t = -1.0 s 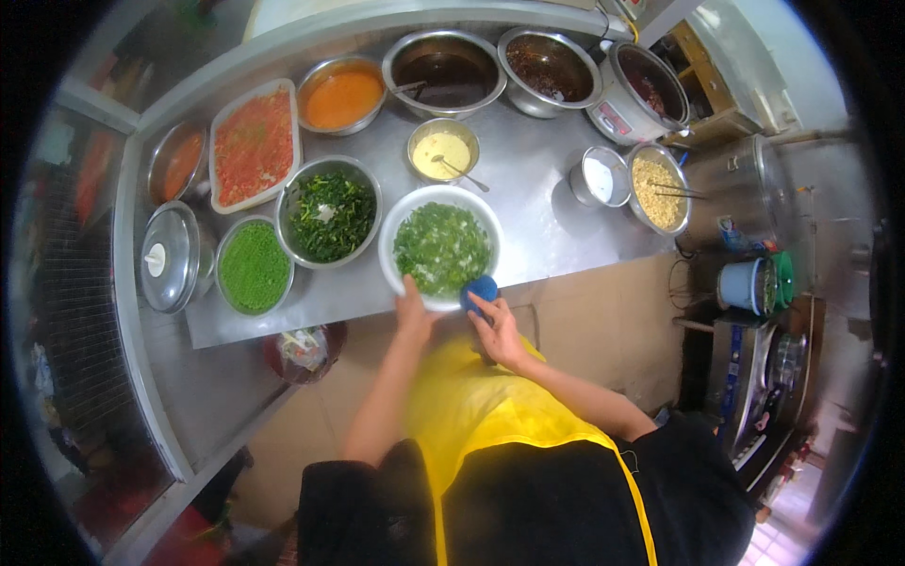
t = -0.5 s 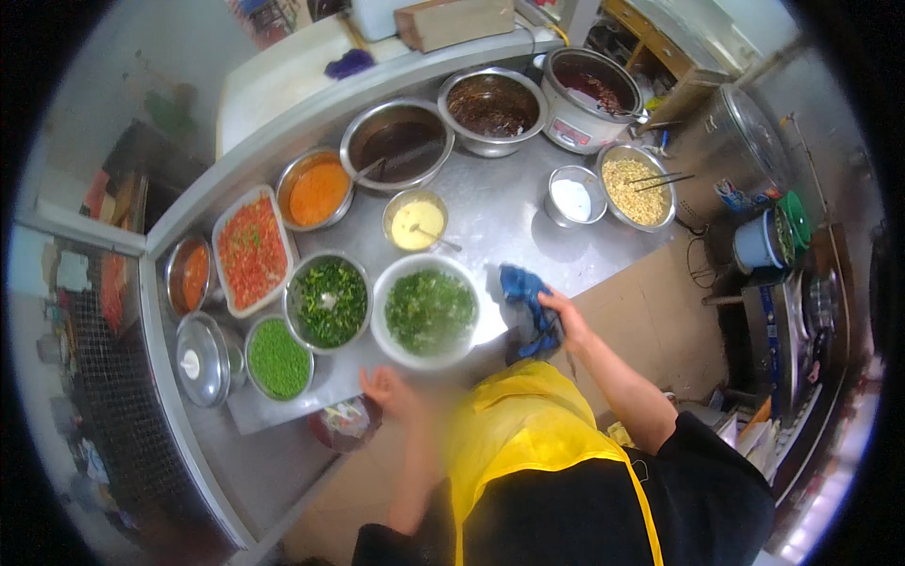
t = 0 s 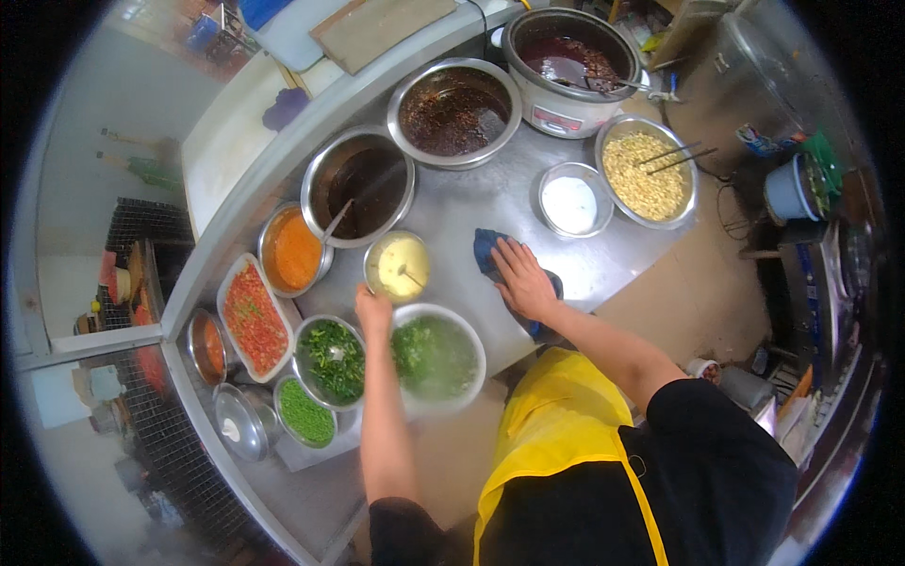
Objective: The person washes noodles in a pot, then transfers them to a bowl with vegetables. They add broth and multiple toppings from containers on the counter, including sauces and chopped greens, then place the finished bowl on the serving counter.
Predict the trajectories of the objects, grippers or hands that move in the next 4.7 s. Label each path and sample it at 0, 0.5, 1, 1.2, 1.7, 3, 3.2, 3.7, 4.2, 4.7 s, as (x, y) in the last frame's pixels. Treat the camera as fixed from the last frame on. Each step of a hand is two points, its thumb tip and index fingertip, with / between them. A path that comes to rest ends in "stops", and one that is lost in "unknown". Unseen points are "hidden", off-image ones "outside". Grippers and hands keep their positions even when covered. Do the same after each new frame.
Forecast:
blue cleaning cloth: (506, 272) (483, 220) (443, 225) (451, 223) (459, 225) (478, 211) (439, 220) (355, 141) (322, 174) (361, 178)
small steel bowl of yellow paste: (399, 266) (484, 279) stops
large steel bowl of dark sauce: (358, 185) (358, 185) (364, 191) (362, 198) (339, 259) (289, 359) (292, 366) (286, 370) (276, 369) (288, 372)
left hand: (379, 289)/(372, 287) (445, 266)/(440, 259) (367, 240)/(364, 234) (366, 255)/(363, 248) (341, 334)/(334, 333) (308, 427)/(298, 416) (311, 434)/(301, 422) (306, 439)/(304, 431) (297, 435)/(295, 429) (304, 441)/(300, 430)
right hand: (501, 286)/(498, 251) (488, 224)/(472, 199) (448, 242)/(421, 220) (446, 240)/(420, 218) (436, 260)/(405, 258) (483, 226)/(495, 194) (441, 213)/(447, 197) (359, 132)/(383, 118) (324, 156)/(346, 145) (361, 203)/(354, 183)

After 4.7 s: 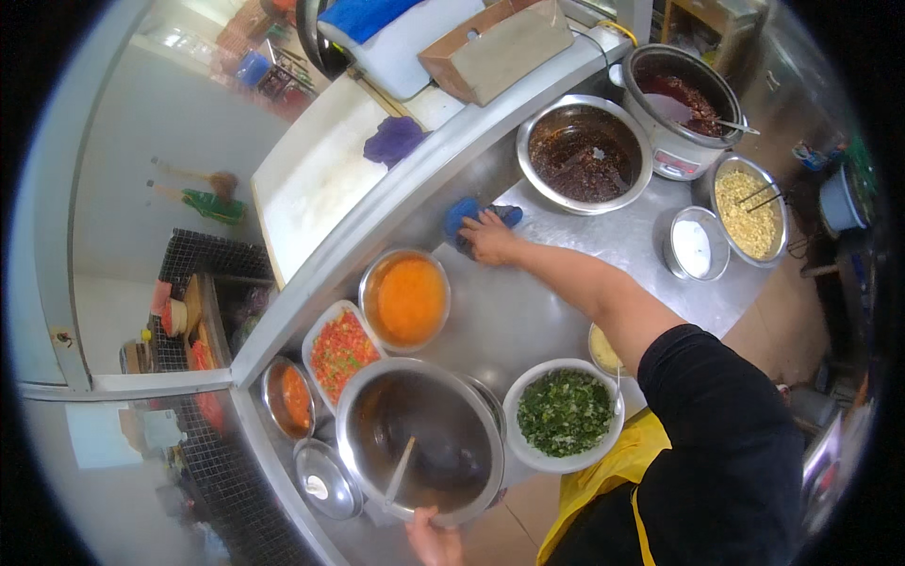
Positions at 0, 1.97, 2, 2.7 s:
blue cleaning cloth: (471, 221) (617, 232) (613, 233) (564, 243)
large steel bowl of dark sauce: (419, 440) (487, 250) (486, 249) (481, 232)
left hand: (427, 509)/(418, 496) (481, 311)/(477, 302) (480, 308)/(477, 298) (581, 330)/(575, 322)
right hand: (473, 248)/(462, 225) (626, 249)/(625, 222) (621, 246)/(620, 220) (572, 262)/(550, 242)

